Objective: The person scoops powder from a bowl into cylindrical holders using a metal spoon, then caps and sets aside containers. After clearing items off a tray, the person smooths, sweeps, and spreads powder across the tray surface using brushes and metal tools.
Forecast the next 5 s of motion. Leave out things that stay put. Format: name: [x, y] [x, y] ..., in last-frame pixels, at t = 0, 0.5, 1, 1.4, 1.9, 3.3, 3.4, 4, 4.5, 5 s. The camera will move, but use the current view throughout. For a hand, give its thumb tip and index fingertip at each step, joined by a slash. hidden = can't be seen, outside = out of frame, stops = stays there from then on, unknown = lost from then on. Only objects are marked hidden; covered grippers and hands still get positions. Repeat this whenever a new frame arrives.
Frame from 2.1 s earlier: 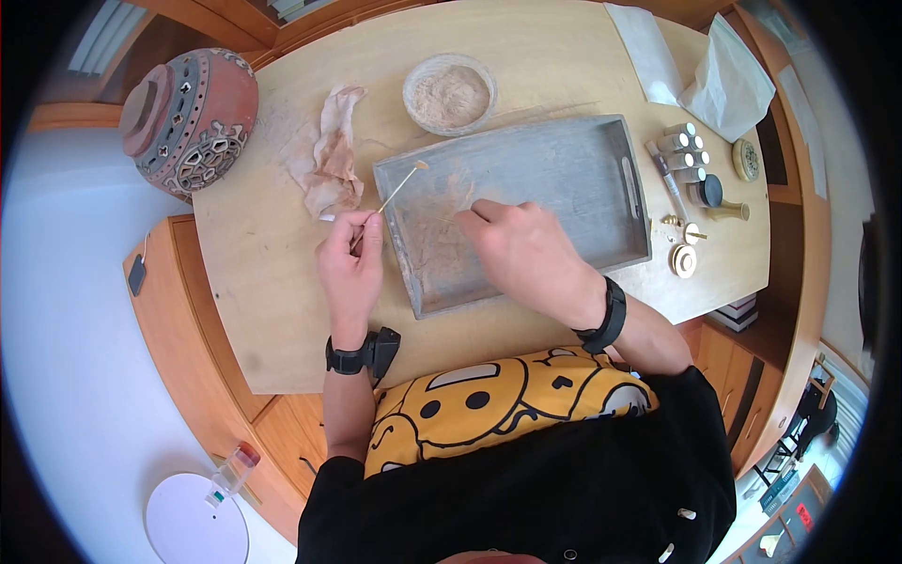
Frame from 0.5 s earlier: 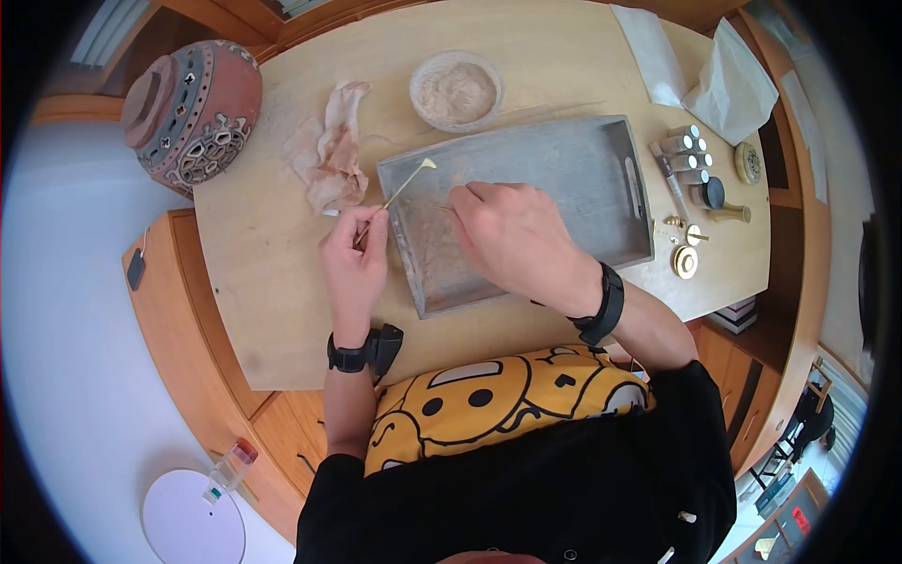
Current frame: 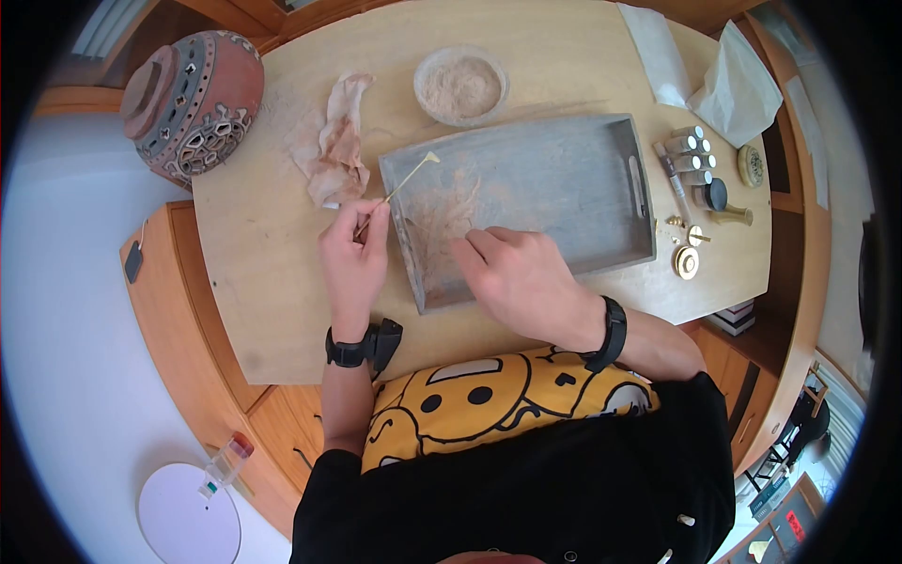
long-handled brass spoon: [458, 241] [464, 294] [476, 205] [479, 251] [492, 217] [488, 244] [480, 210] [511, 210] [526, 225] [511, 240]
right hand: [484, 274]/[477, 259] [500, 322]/[487, 302] [514, 223]/[513, 215] [515, 253]/[513, 246] [520, 224]/[519, 217] [513, 245]/[514, 238] [511, 230]/[510, 222] [544, 229]/[539, 216] [545, 239]/[542, 229] [547, 268]/[535, 248]

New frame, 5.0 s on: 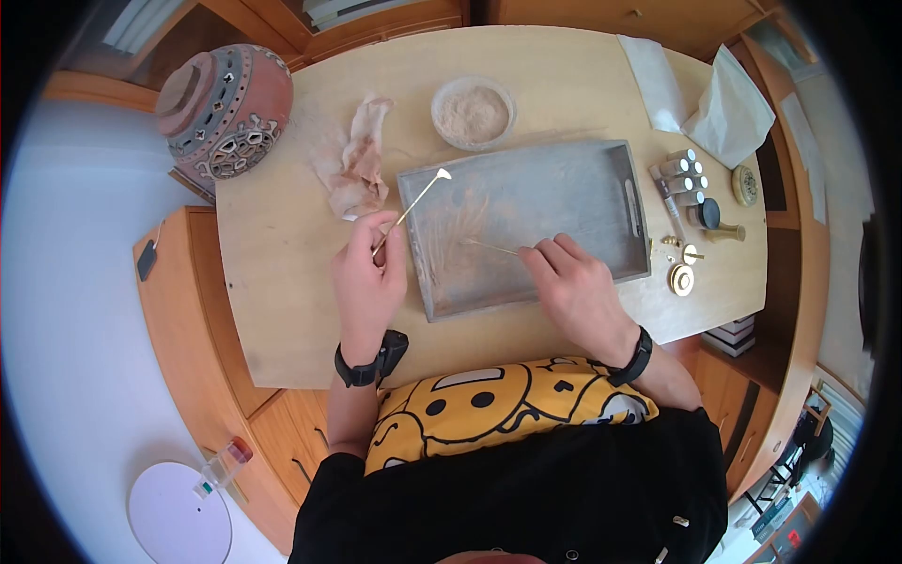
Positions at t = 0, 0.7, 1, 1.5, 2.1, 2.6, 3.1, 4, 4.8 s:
brass spatula with flat triangular head: [407, 211] [421, 216] [429, 232] [470, 245] [533, 171] [516, 181] [532, 180] [488, 224] [541, 191]
long-handled brass spoon: [514, 252] [408, 244] [419, 256] [449, 239] [371, 194] [382, 197] stops
left hand: [393, 229]/[390, 224] [395, 234]/[428, 247] [410, 243]/[423, 281] [437, 253]/[445, 292] [371, 208]/[391, 208] [382, 210]/[395, 213] stops
right hand: [547, 279]/[535, 260] [442, 296]/[430, 264] [469, 281]/[445, 245] [492, 251]/[490, 231] [536, 157]/[536, 168] [522, 163]/[524, 182] [541, 162]/[538, 178] [493, 205]/[496, 218] [543, 178]/[539, 193]

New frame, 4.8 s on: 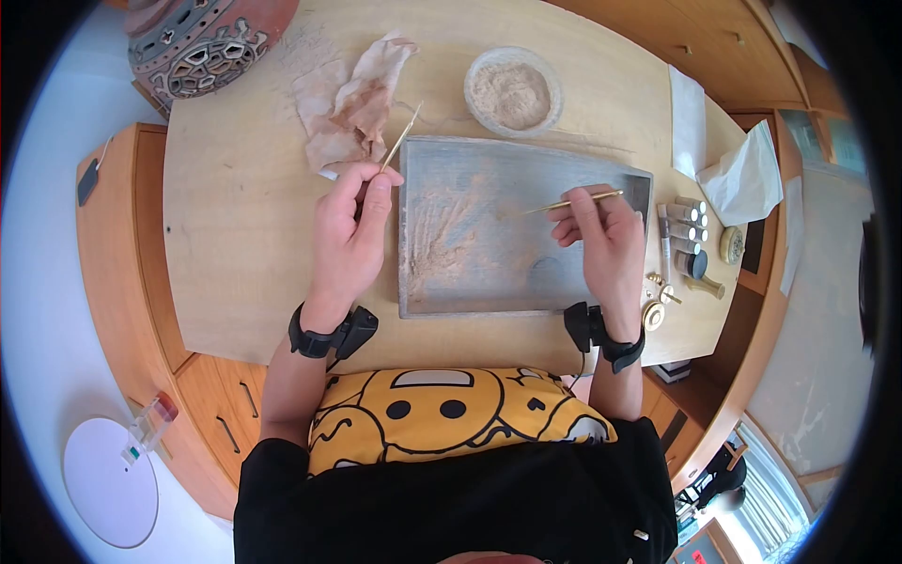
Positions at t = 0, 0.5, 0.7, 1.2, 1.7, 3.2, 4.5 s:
brass spatula with flat triangular head: [567, 204] [549, 212] [529, 226] [572, 183] [546, 195] [551, 167] [508, 172]
long-handled brass spoon: [389, 158] [388, 161] [388, 160] [388, 161] [389, 158] [367, 156] [379, 158]
left hand: [384, 179]/[394, 185] [386, 181]/[395, 186] [385, 180]/[395, 186] [383, 180]/[394, 187] [385, 179]/[394, 187] [366, 170]/[368, 175] [374, 173]/[373, 179]
right hand: [575, 193]/[562, 204] [555, 204]/[545, 214] [539, 213]/[530, 223] [576, 175]/[565, 191] [544, 188]/[536, 203] [554, 158]/[546, 176] [512, 158]/[511, 178]

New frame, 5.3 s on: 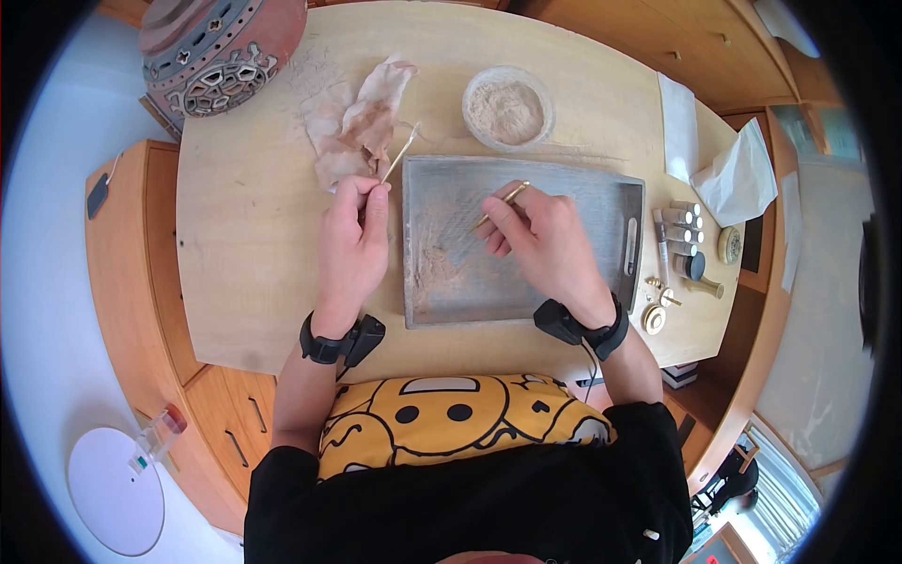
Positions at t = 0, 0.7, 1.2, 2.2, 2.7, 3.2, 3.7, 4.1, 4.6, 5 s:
brass spatula with flat triangular head: [486, 219] [489, 203] [482, 197] [452, 187] [435, 302] [442, 316] [438, 310] [434, 334] [445, 318] [441, 303]
right hand: [496, 200]/[499, 215] [489, 193]/[494, 209] [486, 178]/[494, 198] [453, 175]/[471, 190] [468, 322]/[443, 298] [480, 336]/[453, 310] [473, 336]/[446, 310] [473, 350]/[442, 329] [483, 346]/[454, 322] [479, 330]/[453, 305]

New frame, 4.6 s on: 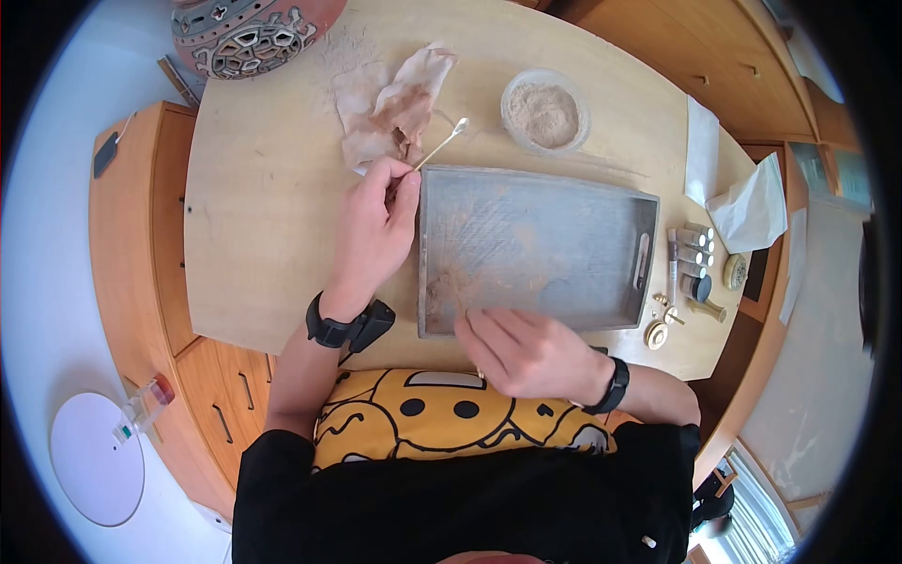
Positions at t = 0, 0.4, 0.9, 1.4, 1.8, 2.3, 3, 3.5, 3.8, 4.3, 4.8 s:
brass spatula with flat triangular head: [464, 313] [462, 298] [465, 313] [474, 310] [490, 316] [557, 280] [542, 301] [546, 285] [546, 276] [519, 279] [502, 286]
long-handled brass spoon: [424, 161] [423, 161] [424, 161] [417, 157] [423, 157] [429, 164] [434, 239] [414, 292] stops
left hand: [415, 177]/[410, 182] [414, 177]/[409, 181] [415, 176]/[411, 180] [409, 173]/[406, 178] [410, 175]/[405, 173] [416, 178]/[409, 178] [415, 246]/[402, 245] [396, 297]/[389, 293] [405, 302]/[397, 299] [413, 299]/[403, 298] [415, 295]/[405, 295]
right hand: [497, 345]/[473, 319] [495, 329]/[474, 301] [500, 339]/[478, 314] [507, 335]/[486, 307] [510, 337]/[498, 315] [581, 272]/[569, 274] [563, 306]/[567, 302] [566, 291]/[575, 289] [562, 281]/[572, 277] [529, 284]/[543, 278] [518, 287]/[530, 280]

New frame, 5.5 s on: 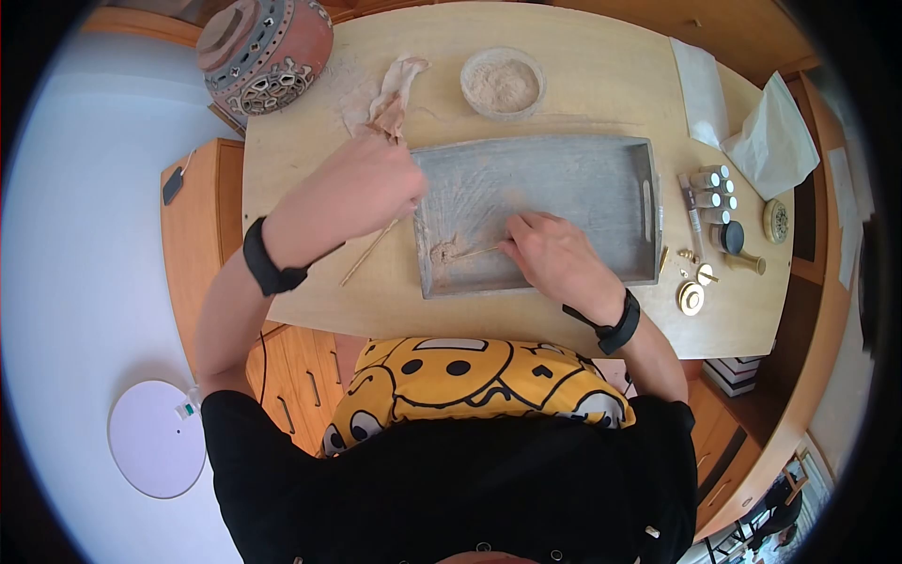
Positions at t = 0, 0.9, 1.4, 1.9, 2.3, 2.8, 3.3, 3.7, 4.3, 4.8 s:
brass spatula with flat triangular head: [493, 248] [494, 251] [521, 232] [566, 129] [572, 100] [564, 190] [512, 216] [489, 227] [484, 240] [505, 233]
long-handled brass spoon: [420, 219] [423, 230] [416, 216] [434, 120] [454, 75] [431, 117] [414, 213] [418, 214] [419, 221] [412, 216]
left hand: [404, 205]/[395, 201] [413, 226]/[412, 217] [409, 209]/[407, 204] [420, 109]/[417, 115] [442, 76]/[438, 75] [413, 122]/[412, 121] [402, 208]/[399, 203] [405, 205]/[401, 199] [409, 220]/[405, 212] [403, 212]/[402, 205]
right hand: [508, 249]/[522, 241] [509, 254]/[522, 247] [538, 234]/[549, 228] [589, 132]/[604, 140] [597, 112]/[597, 108] [584, 191]/[595, 190] [529, 221]/[542, 216] [501, 226]/[514, 219] [492, 238]/[507, 231] [518, 228]/[529, 223]

